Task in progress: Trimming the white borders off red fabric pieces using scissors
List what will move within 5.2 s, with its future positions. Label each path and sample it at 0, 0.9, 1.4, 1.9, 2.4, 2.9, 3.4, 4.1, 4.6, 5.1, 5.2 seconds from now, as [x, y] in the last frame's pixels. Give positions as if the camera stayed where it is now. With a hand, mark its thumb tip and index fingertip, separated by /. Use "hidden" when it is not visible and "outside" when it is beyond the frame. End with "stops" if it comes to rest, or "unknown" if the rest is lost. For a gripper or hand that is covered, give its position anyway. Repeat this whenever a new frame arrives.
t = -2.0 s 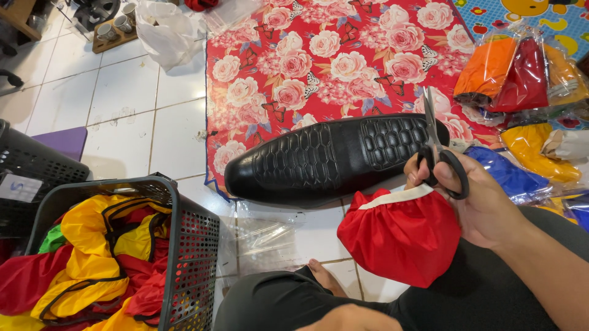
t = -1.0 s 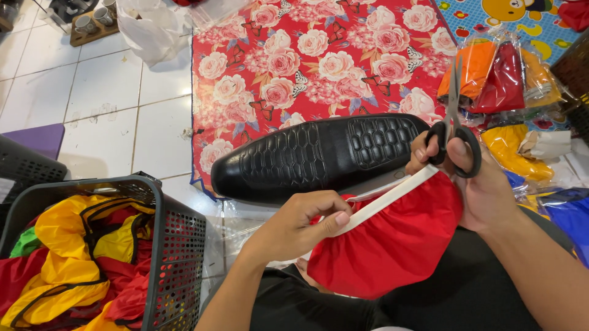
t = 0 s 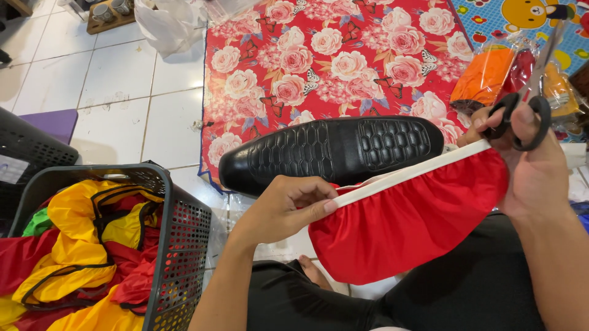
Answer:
red fabric cover with white border: [407, 216] [346, 239] [359, 267] [372, 236] [357, 224] [374, 244] [377, 222] [395, 221] [385, 224] [328, 261] [333, 253]
black-handled scissors: [527, 99] [395, 168] [399, 173] [524, 284] [563, 327] [540, 134] [583, 96] [546, 93] [528, 92] [407, 203] [404, 206]
left hand: [330, 207]/[335, 206] [337, 192]/[354, 196] [360, 247]/[376, 217] [345, 215]/[352, 183] [299, 183]/[303, 165] [331, 219]/[333, 227] [320, 206]/[315, 219] [315, 235]/[330, 215] [320, 240]/[335, 216] [337, 238]/[338, 205] [338, 235]/[337, 204]
right hand: [527, 111]/[499, 127] [380, 186]/[367, 165] [395, 187]/[377, 183] [494, 240]/[481, 237] outside/[556, 259] [513, 137]/[515, 129] outside/[558, 95] [574, 93]/[559, 100] [525, 93]/[520, 88] [419, 228]/[422, 200] [417, 233]/[421, 204]

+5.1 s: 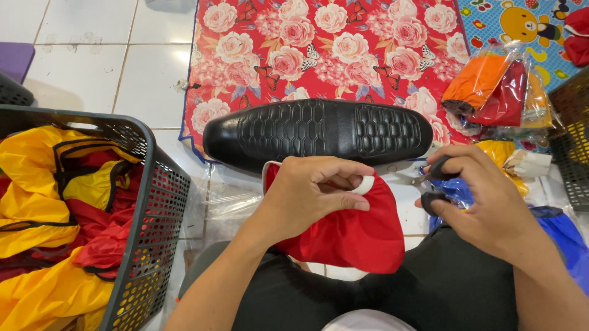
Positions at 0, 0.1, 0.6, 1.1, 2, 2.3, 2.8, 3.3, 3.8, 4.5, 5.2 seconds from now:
red fabric cover with white border: [352, 230] [357, 222] [367, 224] [355, 230] [352, 235] [349, 236] [352, 241] [350, 237] [352, 239] [353, 231] [349, 226]
black-handled scissors: [423, 182] [422, 185] [413, 193] [408, 193] [408, 192] [407, 192] [408, 190] [406, 190] [418, 184] [407, 193] [405, 191]
left hand: [364, 207]/[368, 175] [365, 204]/[367, 173] [368, 202]/[372, 178] [362, 204]/[372, 182] [359, 209]/[367, 184] [357, 209]/[366, 185] [360, 209]/[368, 184] [355, 209]/[365, 185] [357, 210]/[367, 186] [354, 204]/[364, 187] [353, 200]/[362, 184]
right hand: [431, 208]/[440, 180] [430, 212]/[440, 184] [428, 214]/[434, 186] [425, 212]/[429, 186] [425, 206]/[426, 183] [425, 206]/[428, 182] [427, 202]/[431, 182] [426, 203]/[427, 181] [428, 200]/[436, 179] [424, 211]/[425, 183] [421, 208]/[424, 182]

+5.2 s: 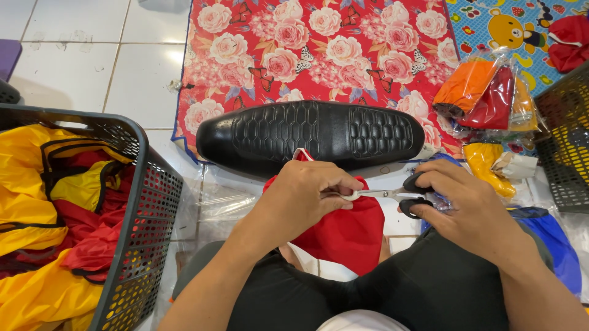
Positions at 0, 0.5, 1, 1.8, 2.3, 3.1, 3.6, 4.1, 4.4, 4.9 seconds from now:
red fabric cover with white border: [343, 230] [342, 234] [342, 227] [309, 202] [330, 215] [291, 166] [297, 168] [300, 160] [312, 163] [337, 218]
black-handled scissors: [399, 194] [399, 191] [417, 174] [403, 184] [406, 184] [407, 181] [400, 183] [398, 179] [397, 180] [393, 180]
left hand: [348, 204]/[356, 188] [347, 205]/[358, 186] [345, 197]/[353, 173] [344, 178]/[354, 161] [348, 178]/[358, 159] [356, 180]/[354, 189] [360, 182]/[356, 196] [361, 180]/[356, 196] [361, 184]/[355, 195] [353, 178]/[348, 189]
right hand: [414, 211]/[417, 185] [418, 205]/[422, 181] [421, 198]/[432, 175] [415, 207]/[427, 181] [417, 208]/[432, 181] [410, 209]/[429, 178] [403, 210]/[424, 179] [406, 203]/[422, 178] [405, 206]/[419, 179] [403, 205]/[415, 180]

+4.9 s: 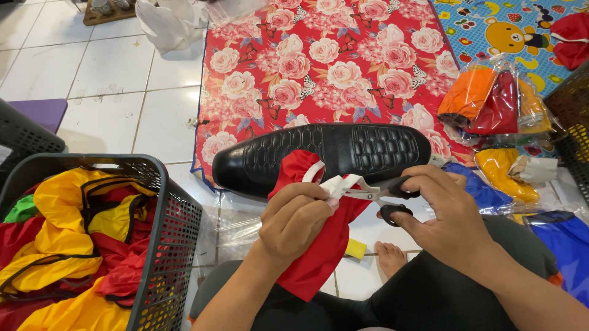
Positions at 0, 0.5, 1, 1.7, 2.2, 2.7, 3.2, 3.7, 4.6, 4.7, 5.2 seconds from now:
red fabric cover with white border: [322, 234] [319, 234] [317, 237] [323, 231] [328, 222] [328, 223] [328, 235] [343, 225] [343, 235] [344, 235] [340, 245]
black-handled scissors: [383, 196] [383, 196] [381, 193] [397, 182] [396, 184] [390, 192] [388, 190] [394, 187] [388, 192] [386, 191] [383, 196]
left hand: [336, 197]/[329, 208] [337, 199]/[332, 209] [333, 195]/[330, 206] [333, 194]/[330, 204] [327, 187]/[319, 195] [326, 183]/[330, 170] [327, 182]/[326, 177] [330, 186]/[305, 195] [337, 195]/[319, 181] [337, 193]/[328, 175] [339, 198]/[337, 182]
right hand: [395, 219]/[403, 194] [396, 217]/[403, 194] [393, 210]/[404, 191] [397, 202]/[416, 186] [400, 210]/[416, 178] [398, 212]/[411, 182] [398, 212]/[408, 179] [393, 211]/[410, 184] [395, 218]/[408, 186] [393, 217]/[407, 186] [395, 222]/[401, 193]

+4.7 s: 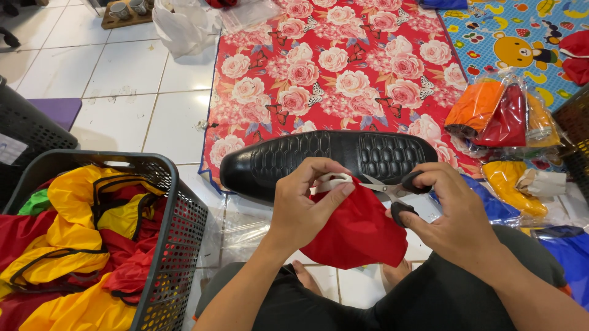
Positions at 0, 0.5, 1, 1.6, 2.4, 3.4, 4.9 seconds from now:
left hand: [349, 189]/[341, 171] [351, 194]/[349, 179] stops
right hand: [402, 217]/[416, 187] [403, 222]/[410, 193] [404, 222]/[410, 197] [403, 220]/[410, 198] [404, 214]/[412, 194] [402, 218]/[408, 195] [409, 213]/[417, 188]

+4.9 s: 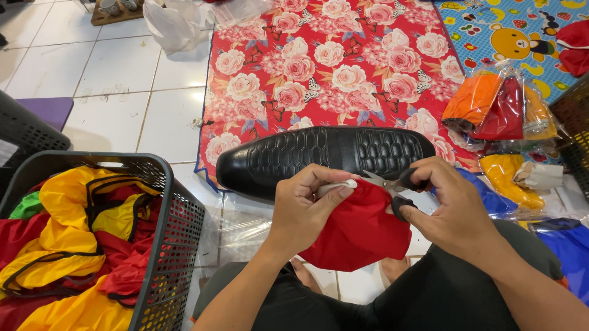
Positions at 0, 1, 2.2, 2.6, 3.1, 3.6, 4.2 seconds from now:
red fabric cover with white border: [359, 228] [340, 230] [347, 211] [329, 207] [343, 195] [362, 215] [378, 225]
black-handled scissors: [394, 188] [386, 197] [409, 176] [383, 199] [368, 174] [408, 145] [436, 127]
left hand: [349, 191]/[348, 180] [344, 197]/[349, 185] [333, 179]/[328, 168] [345, 174]/[325, 169] [355, 162]/[339, 151] [323, 173]/[334, 162] [330, 194]/[351, 185]
right hand: [406, 211]/[413, 186] [401, 217]/[408, 193] [399, 196]/[414, 177] [384, 224]/[368, 206] [362, 195]/[355, 190] [413, 157]/[390, 166] [440, 136]/[429, 143]

